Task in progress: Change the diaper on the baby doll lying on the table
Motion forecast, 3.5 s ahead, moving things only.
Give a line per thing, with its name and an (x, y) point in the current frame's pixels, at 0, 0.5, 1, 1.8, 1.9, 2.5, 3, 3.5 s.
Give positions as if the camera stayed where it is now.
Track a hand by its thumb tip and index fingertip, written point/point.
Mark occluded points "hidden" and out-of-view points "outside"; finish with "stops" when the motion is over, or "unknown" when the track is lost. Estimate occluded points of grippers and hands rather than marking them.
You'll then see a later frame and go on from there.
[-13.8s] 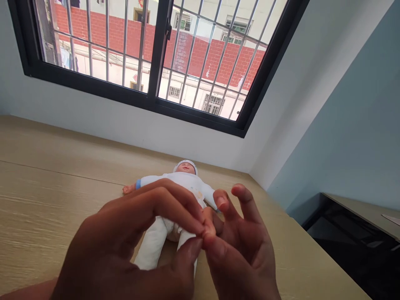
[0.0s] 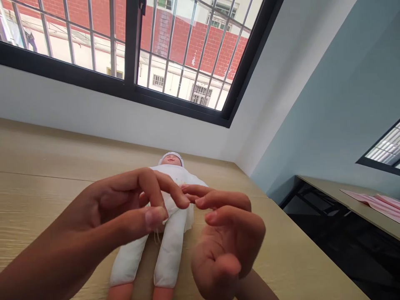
thin pale string: (160, 231) (155, 231) (177, 201) (179, 197) (177, 197) (179, 200) stops
left hand: (163, 209)/(149, 229) (165, 202)/(156, 217) (178, 208)/(170, 223) (179, 196)/(166, 208) (177, 194)/(164, 208) (180, 198)/(164, 210) (184, 199)/(166, 215) (181, 200)/(168, 214)

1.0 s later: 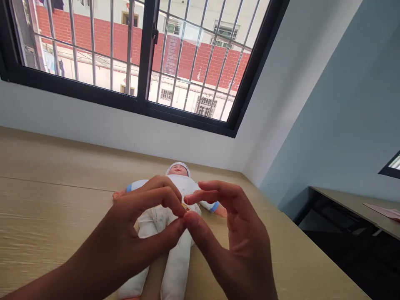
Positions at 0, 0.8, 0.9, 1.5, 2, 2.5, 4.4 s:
left hand: (187, 219)/(179, 233) (188, 207)/(175, 219) (186, 205)/(174, 218) (188, 209)/(174, 221) (192, 211)/(176, 225) (189, 211)/(177, 224) (180, 216)/(169, 227)
right hand: (186, 218)/(201, 189) (190, 202)/(198, 182) (183, 213)/(191, 186) (204, 190)/(207, 188) (211, 188)/(208, 178) (196, 210)/(201, 189) unknown

